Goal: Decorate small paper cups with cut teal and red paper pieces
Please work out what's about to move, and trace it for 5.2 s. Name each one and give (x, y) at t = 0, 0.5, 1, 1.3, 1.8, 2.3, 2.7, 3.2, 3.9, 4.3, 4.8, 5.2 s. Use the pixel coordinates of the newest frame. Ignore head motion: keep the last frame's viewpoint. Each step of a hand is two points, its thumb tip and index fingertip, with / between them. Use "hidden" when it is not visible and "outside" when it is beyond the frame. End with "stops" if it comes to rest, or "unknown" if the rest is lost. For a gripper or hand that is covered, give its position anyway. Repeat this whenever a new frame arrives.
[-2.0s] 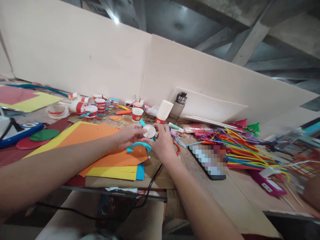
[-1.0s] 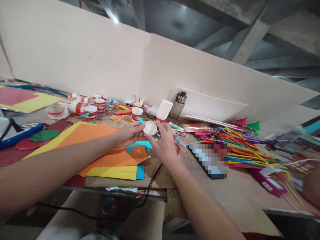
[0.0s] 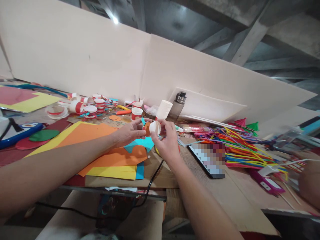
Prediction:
white paper cup bottom: (155, 128) (152, 134) (151, 129) (150, 130) (150, 131) (150, 131) (147, 125) (142, 120) (149, 130) stops
red cup piece with orange disc and teal strips: (147, 129) (148, 129) (147, 127) (146, 127) (146, 129) (146, 129) (145, 129) (141, 125) (145, 130) (144, 130) (139, 141) (140, 142)
left hand: (148, 132)/(152, 120) (150, 138)/(153, 124) (148, 133)/(152, 121) (147, 135)/(152, 121) (147, 137)/(153, 123) (148, 139)/(154, 125) (143, 120)/(149, 125) (137, 114)/(149, 121) (143, 127)/(150, 130) (144, 126)/(149, 128) (143, 137)/(139, 140) (144, 122)/(145, 127)
right hand: (153, 131)/(157, 121) (152, 129)/(151, 127) (147, 136)/(152, 123) (146, 138)/(151, 125) (145, 137)/(151, 126) (145, 137)/(150, 126) (156, 127)/(155, 123) (157, 127)/(155, 125) (145, 137)/(150, 124) (147, 135)/(152, 122) (146, 138)/(151, 126) (149, 138)/(151, 123)

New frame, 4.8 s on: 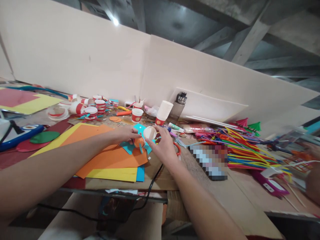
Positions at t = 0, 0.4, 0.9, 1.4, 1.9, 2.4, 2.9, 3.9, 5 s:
white paper cup bottom: (150, 133) (151, 133) (145, 130) (142, 130) (140, 136) (135, 141) (136, 133) (142, 129) (134, 112)
red cup piece with orange disc and teal strips: (139, 143) (140, 144) (140, 144) (140, 144) (140, 144) (129, 143) stops
blue hot glue gun: hidden hidden (161, 130) (165, 131) (166, 132) (164, 130) (160, 129) hidden (156, 122)
yellow-handled scissors: (158, 146) (158, 146) (158, 146) (158, 146) (158, 146) (154, 143) (145, 147) stops
left hand: (144, 138)/(139, 141) (145, 123)/(145, 129) (145, 127)/(141, 130) (142, 128)/(139, 130) (141, 134)/(137, 135) (136, 140)/(133, 141) (138, 133)/(134, 134) (144, 131)/(139, 131) (139, 118)/(135, 119)
right hand: (147, 139)/(152, 127) (149, 139)/(151, 125) (152, 134)/(156, 123) (162, 138)/(165, 139) (164, 145)/(163, 139) (159, 143)/(161, 135) (157, 133)/(160, 132) unknown

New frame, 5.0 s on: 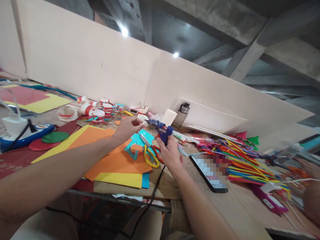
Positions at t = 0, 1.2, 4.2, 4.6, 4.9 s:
blue hot glue gun: (162, 131) (166, 130) (171, 130) (168, 131) (162, 133)
left hand: (146, 125)/(142, 126) (146, 125)/(142, 124) (145, 123)/(144, 121) (140, 120)/(141, 121) (139, 120)/(139, 121)
right hand: (158, 137)/(158, 133) (161, 135)/(163, 130) (165, 136)/(164, 134) (162, 136)/(161, 132) (157, 139)/(157, 131)

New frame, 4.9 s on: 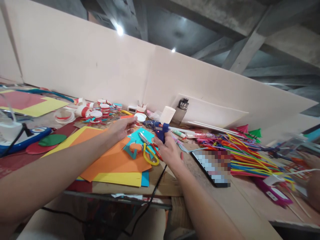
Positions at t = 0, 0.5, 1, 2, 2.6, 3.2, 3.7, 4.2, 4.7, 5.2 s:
white paper cup bottom: (141, 117) (141, 118) (140, 117) (141, 117) (141, 117) (142, 118) (142, 118) (145, 123) (148, 131) (149, 136)
blue hot glue gun: (161, 130) (158, 130) (161, 130) (166, 130) (169, 130) (172, 130) (175, 129) (168, 130) (160, 138) (160, 138)
left hand: (137, 118)/(136, 119) (139, 120)/(137, 120) (139, 119)/(136, 120) (139, 119)/(137, 120) (138, 118)/(136, 120) (138, 119)/(138, 121) (137, 119)/(139, 119) (141, 123)/(139, 125) (147, 133)/(143, 135) (148, 136)/(145, 138)
right hand: (155, 136)/(155, 129) (154, 137)/(154, 129) (156, 137)/(156, 129) (159, 135)/(160, 128) (161, 135)/(161, 128) (163, 133)/(162, 127) (164, 133)/(164, 129) (163, 135)/(161, 137) (153, 136)/(156, 129) (147, 141)/(150, 131)

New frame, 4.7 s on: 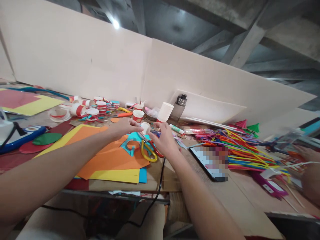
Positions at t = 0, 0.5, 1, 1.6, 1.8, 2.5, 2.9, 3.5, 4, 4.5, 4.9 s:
white paper cup bottom: (145, 128) (146, 132) (153, 130) (148, 134) (148, 134) (146, 131) (146, 132) (150, 131) (150, 127) (157, 123) (157, 123)
red cup piece with orange disc and teal strips: (133, 145) (133, 145) (133, 145) (133, 145) (133, 145) (133, 145) (133, 145) (131, 146) (140, 132) (145, 129) (145, 128)
left hand: (144, 129)/(140, 132) (145, 132)/(142, 135) (136, 137)/(129, 136) (146, 134)/(144, 136) (146, 134)/(142, 136) (146, 129)/(141, 133) (146, 128)/(140, 133) (130, 141)/(125, 143) (141, 129)/(138, 127) (145, 125)/(143, 126) (144, 123)/(148, 126)
right hand: (150, 133)/(153, 125) (144, 137)/(147, 128) (152, 133)/(155, 126) (151, 132)/(153, 126) (152, 133)/(153, 125) (145, 135)/(150, 125) (145, 137)/(150, 130) (148, 134)/(153, 130) (148, 130)/(152, 125) (157, 125)/(157, 122) (158, 125)/(158, 122)

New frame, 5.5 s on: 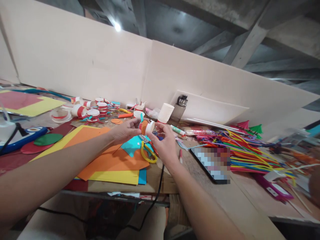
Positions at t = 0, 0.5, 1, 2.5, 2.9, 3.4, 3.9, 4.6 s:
left hand: (145, 132)/(151, 121) (145, 134)/(151, 122) (144, 136)/(150, 122) (141, 136)/(149, 121) (141, 137)/(149, 122) (141, 137)/(149, 123) (142, 130)/(149, 126) (140, 119)/(149, 125)
right hand: (148, 132)/(153, 125) (146, 134)/(152, 126) (145, 135)/(151, 127) (144, 135)/(149, 127) (144, 135)/(150, 128) (144, 135)/(149, 128) (146, 132)/(150, 130) (151, 131)/(148, 131)

